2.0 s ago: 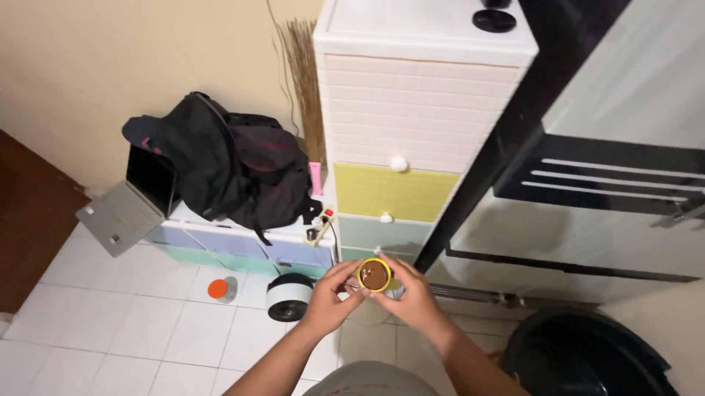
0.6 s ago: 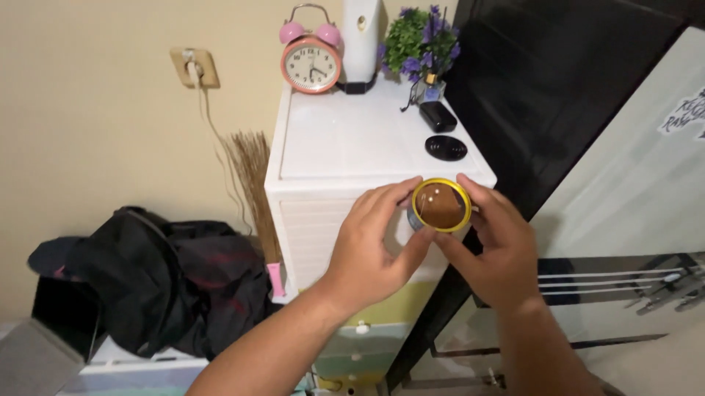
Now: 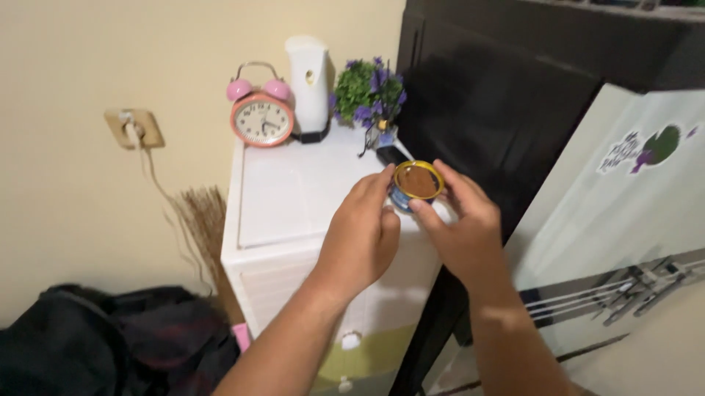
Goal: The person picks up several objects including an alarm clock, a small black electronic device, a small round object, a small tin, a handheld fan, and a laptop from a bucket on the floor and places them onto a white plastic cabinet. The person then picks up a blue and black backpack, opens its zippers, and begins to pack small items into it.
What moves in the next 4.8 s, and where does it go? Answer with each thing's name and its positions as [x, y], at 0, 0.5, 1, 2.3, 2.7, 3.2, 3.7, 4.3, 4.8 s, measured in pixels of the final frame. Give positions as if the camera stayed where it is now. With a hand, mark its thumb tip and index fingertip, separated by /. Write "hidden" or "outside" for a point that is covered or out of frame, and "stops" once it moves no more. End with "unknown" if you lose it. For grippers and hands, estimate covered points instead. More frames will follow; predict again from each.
left hand: [385, 207]/[391, 164] [393, 203]/[389, 163] [392, 205]/[387, 176] outside/[428, 334] outside outside outside outside outside
right hand: [413, 202]/[438, 161] [408, 192]/[425, 160] [401, 194]/[422, 160] [457, 377]/[482, 331] outside outside outside outside outside

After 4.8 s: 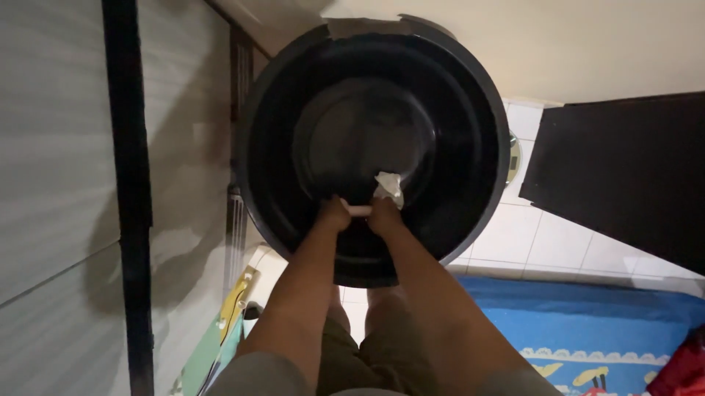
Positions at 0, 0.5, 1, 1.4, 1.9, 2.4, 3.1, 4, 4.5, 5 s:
pink handheld fan: [355, 210] [357, 205] [393, 269] outside outside outside outside hidden hidden hidden
left hand: [348, 215]/[340, 208] [354, 223]/[348, 193] [396, 308]/[375, 250] outside outside outside unknown
right hand: [368, 214]/[372, 210] [376, 215]/[379, 209] [415, 299]/[416, 263] outside outside outside unknown

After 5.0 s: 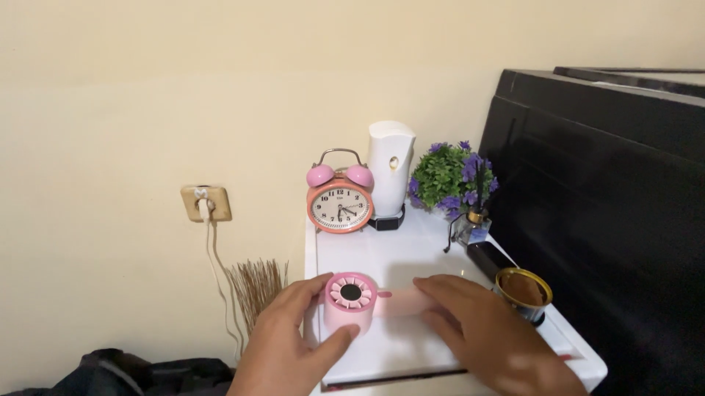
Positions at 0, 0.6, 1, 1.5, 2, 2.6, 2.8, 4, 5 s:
pink handheld fan: [370, 300] [384, 294] stops
left hand: [350, 328]/[332, 279] outside/[288, 389] outside outside unknown
right hand: [427, 314]/[416, 283] outside/[428, 383] outside outside unknown

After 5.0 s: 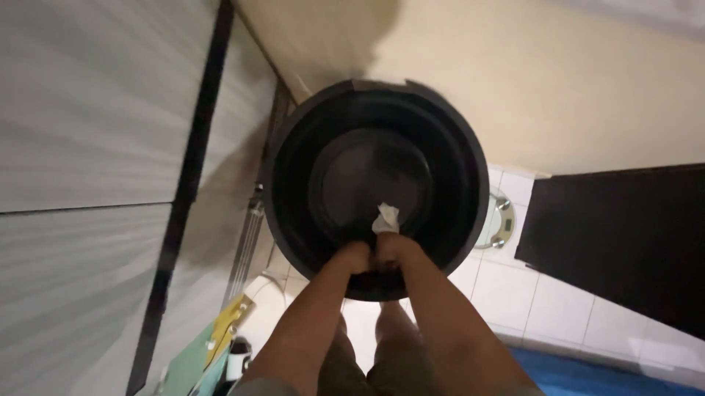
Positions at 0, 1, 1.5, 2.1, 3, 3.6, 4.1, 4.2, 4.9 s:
metal nail clipper with key ring: hidden [404, 357] outside hidden hidden hidden hidden hidden hidden
left hand: [370, 264]/[367, 264] [396, 392]/[391, 366] outside unknown
right hand: [379, 267]/[382, 260] outside/[401, 371] outside unknown

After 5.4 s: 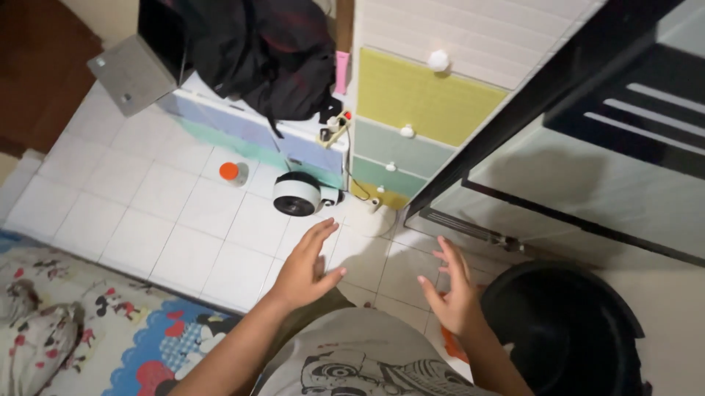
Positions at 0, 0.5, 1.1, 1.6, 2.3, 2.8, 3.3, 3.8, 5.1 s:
black and white electric fan head: [297, 194] [297, 194] [297, 194] [297, 194] [297, 194] [298, 192] [291, 211] [269, 216] [334, 219]
left hand: [344, 268]/[338, 225] [208, 264]/[190, 223] [194, 213]/[187, 185] [238, 195]/[231, 176] [273, 186]/[267, 191] [274, 181]/[277, 176] [273, 197]/[275, 192] [261, 199]/[260, 197] [323, 230]/[322, 225]
right hand: [424, 277]/[441, 241] [306, 246]/[308, 203] [261, 216]/[265, 183] [276, 199]/[283, 176] [272, 195]/[283, 175] [288, 199]/[288, 176] [287, 221]/[293, 196] [262, 228]/[287, 204] [321, 231]/[332, 217]

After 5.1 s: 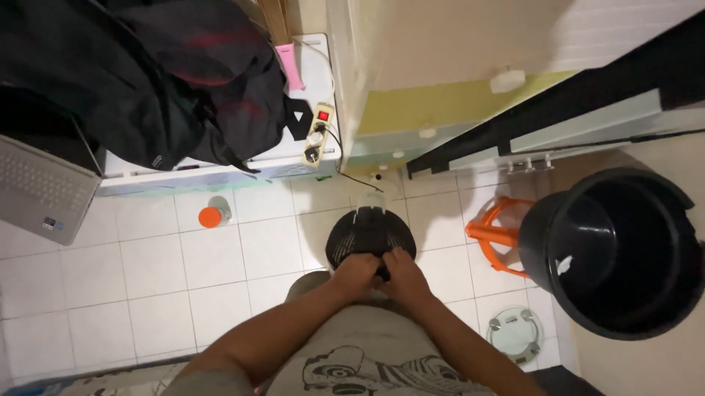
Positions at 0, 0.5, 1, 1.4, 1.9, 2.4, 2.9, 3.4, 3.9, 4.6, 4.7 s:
black and white electric fan head: [371, 244] [364, 226] [372, 244] [379, 247] [396, 246] [397, 243] [395, 235] [387, 214] stops
left hand: [379, 275]/[374, 270] [369, 254]/[366, 255] [379, 264]/[379, 261] [397, 257]/[397, 258] [412, 262]/[413, 257] [406, 263]/[406, 253] [402, 248]/[403, 243] [399, 244]/[390, 204] [397, 248]/[400, 202] [396, 250]/[390, 205] [393, 253]/[391, 208]
right hand: [380, 281]/[384, 262] [367, 269]/[375, 250] [373, 270]/[384, 258] [384, 266]/[393, 249] [411, 271]/[413, 256] [407, 269]/[420, 256] [404, 256]/[415, 241] [392, 219]/[401, 204] [397, 216]/[405, 207] [390, 221]/[394, 202] [391, 222]/[394, 203]

